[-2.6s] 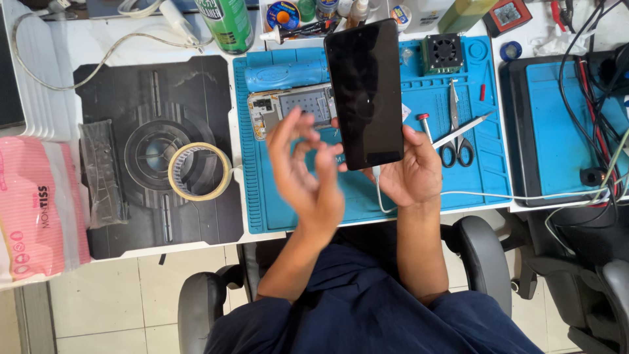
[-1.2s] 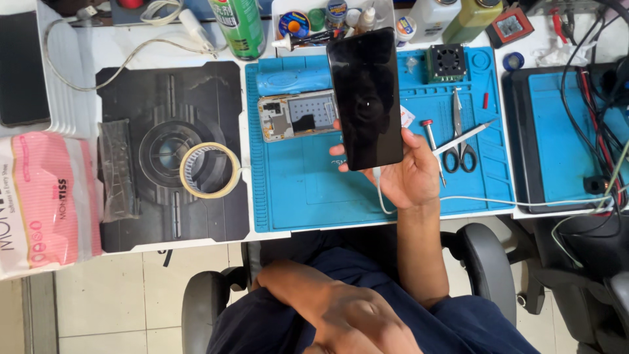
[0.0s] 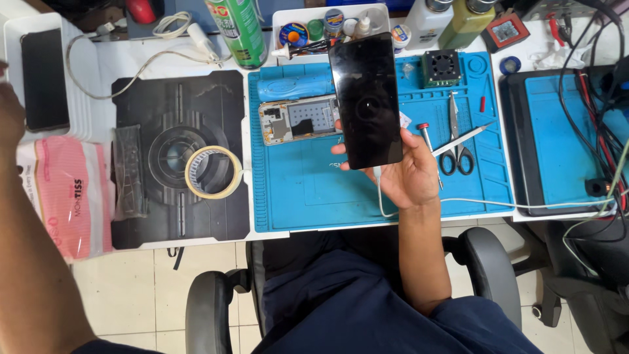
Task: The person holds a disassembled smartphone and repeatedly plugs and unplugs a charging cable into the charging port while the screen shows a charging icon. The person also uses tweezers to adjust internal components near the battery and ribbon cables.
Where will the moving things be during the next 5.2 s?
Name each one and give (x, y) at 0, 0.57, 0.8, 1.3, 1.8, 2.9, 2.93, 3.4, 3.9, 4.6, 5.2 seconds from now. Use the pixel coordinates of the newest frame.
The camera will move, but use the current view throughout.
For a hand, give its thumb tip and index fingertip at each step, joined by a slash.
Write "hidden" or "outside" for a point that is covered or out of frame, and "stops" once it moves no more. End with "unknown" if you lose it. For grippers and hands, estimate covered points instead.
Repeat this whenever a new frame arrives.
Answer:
disassembled black smartphone: (366, 101) (372, 101) (369, 100) (365, 101) (368, 102) (361, 99) (362, 99) (380, 96) (381, 96) (374, 98) (370, 103)
right hand: (405, 128)/(361, 105) (410, 128)/(364, 104) (408, 127)/(363, 105) (405, 129)/(360, 107) (407, 130)/(361, 109) (402, 125)/(364, 115) (404, 123)/(368, 114) (416, 125)/(382, 117) (417, 126)/(380, 118) (411, 127)/(374, 117) (404, 132)/(370, 119)

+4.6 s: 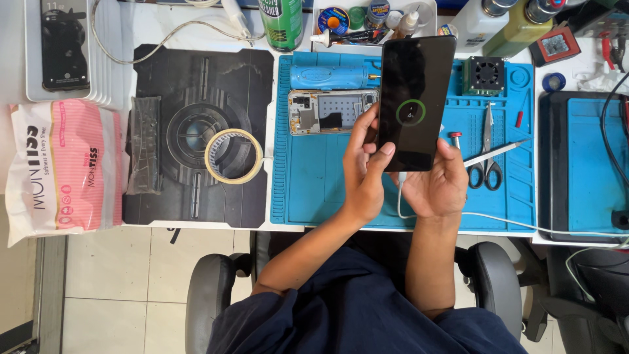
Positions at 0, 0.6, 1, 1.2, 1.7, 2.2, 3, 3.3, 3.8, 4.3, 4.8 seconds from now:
disassembled black smartphone: (414, 104) (408, 108) (406, 109) (408, 109) (410, 109) (382, 108) (377, 131) (373, 126) (377, 124) (377, 123) (386, 125)
white charging cable: (402, 180) (393, 180) (392, 181) (394, 182) (404, 185) (392, 186) (393, 203) (393, 196) stops
left hand: (392, 147)/(381, 103) (373, 133)/(377, 108) (371, 133)/(376, 107) (373, 133)/(376, 107) (382, 134)/(368, 89) (358, 126)/(402, 99) (374, 119)/(371, 109) (373, 115)/(360, 96) (382, 116)/(377, 105) (376, 114)/(375, 103) (386, 119)/(386, 105)
right hand: (446, 140)/(408, 123) (437, 144)/(404, 125) (436, 146)/(405, 125) (437, 147)/(406, 125) (433, 153)/(409, 118) (393, 157)/(432, 113) (400, 166)/(411, 131) (397, 178)/(403, 140) (398, 174)/(405, 141) (404, 173)/(407, 141) (397, 176)/(404, 144)

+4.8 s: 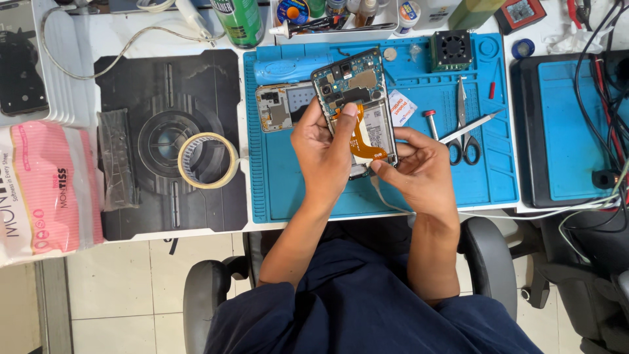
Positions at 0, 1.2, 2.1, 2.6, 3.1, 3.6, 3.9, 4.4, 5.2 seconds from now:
disassembled black smartphone: (356, 113) (352, 116) (359, 118) (361, 118) (355, 119) (351, 121) (354, 121) (354, 117) (362, 92)
white charging cable: (375, 184) (373, 186) (375, 187) (375, 189) (372, 188) (371, 189) (374, 190) (378, 188) (394, 170)
left hand: (353, 107)/(352, 93) (353, 106)/(348, 94) (361, 108)/(354, 90) (358, 108)/(357, 90) (356, 111)/(353, 97) (354, 110)/(351, 101) (354, 113)/(352, 101) (355, 113)/(352, 98) (387, 132)/(363, 87)
right hand: (375, 164)/(378, 131) (381, 165)/(379, 132) (378, 166)/(380, 132) (381, 167)/(380, 134) (379, 168)/(376, 136) (371, 173)/(367, 138) (373, 173)/(368, 141) (381, 167)/(376, 133) (397, 145)/(400, 110)

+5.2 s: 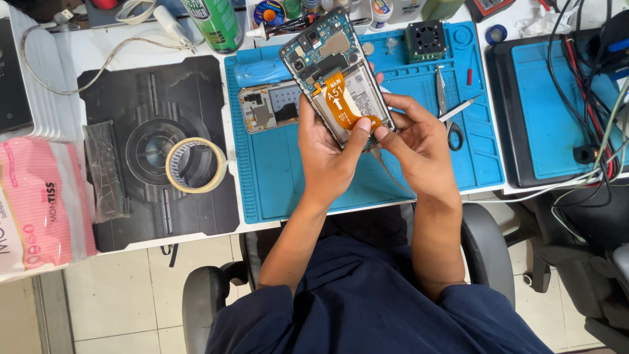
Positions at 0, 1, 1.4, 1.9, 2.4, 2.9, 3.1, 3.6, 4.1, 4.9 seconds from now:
disassembled black smartphone: (338, 82) (336, 82) (337, 79) (341, 76) (342, 76) (345, 89) (335, 98) (336, 99) (340, 96) (336, 99)
left hand: (365, 117)/(337, 76) (377, 127)/(328, 74) (383, 124)/(327, 71) (379, 125)/(333, 72) (379, 127)/(342, 74) (351, 101)/(343, 78) (334, 94)/(334, 81) stops
right hand: (378, 132)/(378, 98) (387, 130)/(383, 98) (393, 127)/(385, 96) (394, 124)/(392, 94) (385, 126)/(389, 91) (385, 131)/(387, 96) (378, 138)/(377, 104) stops

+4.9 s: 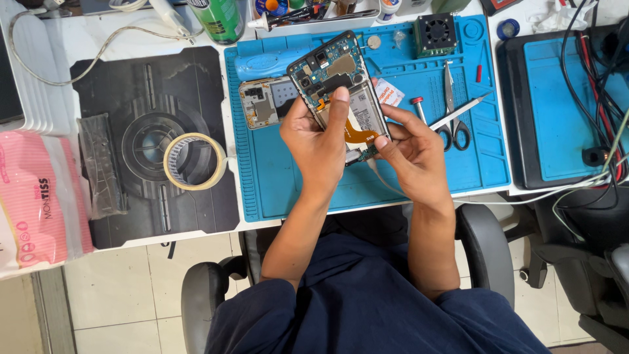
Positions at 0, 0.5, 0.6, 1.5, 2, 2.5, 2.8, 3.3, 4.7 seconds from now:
disassembled black smartphone: (339, 98) (347, 87) (344, 86) (343, 84) (333, 86) (329, 85) (339, 82) (343, 81) (333, 79)
white charging cable: (372, 165) (379, 163) (380, 158) (385, 159) (385, 161) (404, 138) (416, 135) (422, 132) (417, 134)
left hand: (340, 93)/(341, 87) (356, 101)/(324, 63) (356, 102)/(318, 60) (330, 114)/(339, 69) (319, 118)/(334, 71) (353, 128)/(326, 61) (380, 141)/(328, 66) (384, 139)/(357, 90) (380, 123)/(352, 87)
right hand: (378, 140)/(381, 106) (383, 133)/(390, 93) (382, 139)/(394, 97) (374, 151)/(383, 144) (373, 153)/(384, 146) (394, 139)/(395, 117) (395, 136)/(403, 118) (410, 130)/(410, 122) (397, 133)/(400, 117)

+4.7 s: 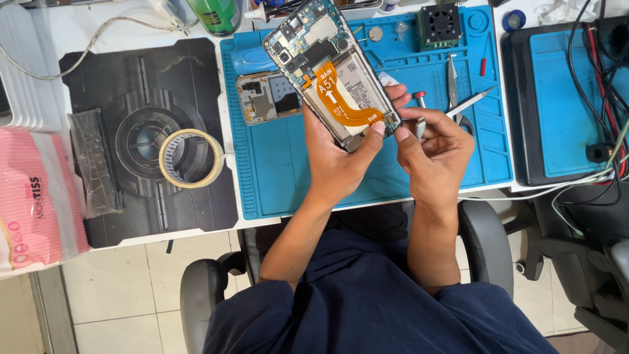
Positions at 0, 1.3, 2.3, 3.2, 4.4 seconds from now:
disassembled black smartphone: (332, 74) (338, 84) (332, 79) (334, 86) (275, 85)
white charging cable: (420, 130) (413, 139) (412, 133) (409, 138) (421, 100)
left hand: (382, 120)/(352, 82) (386, 130)/(368, 93) (382, 125)/(348, 84) (384, 127)/(358, 94) (327, 113)/(277, 81)
right hand: (399, 129)/(402, 112) (394, 132)/(402, 126) (399, 129)/(404, 125) (394, 124)/(401, 118) (412, 102)/(413, 87)

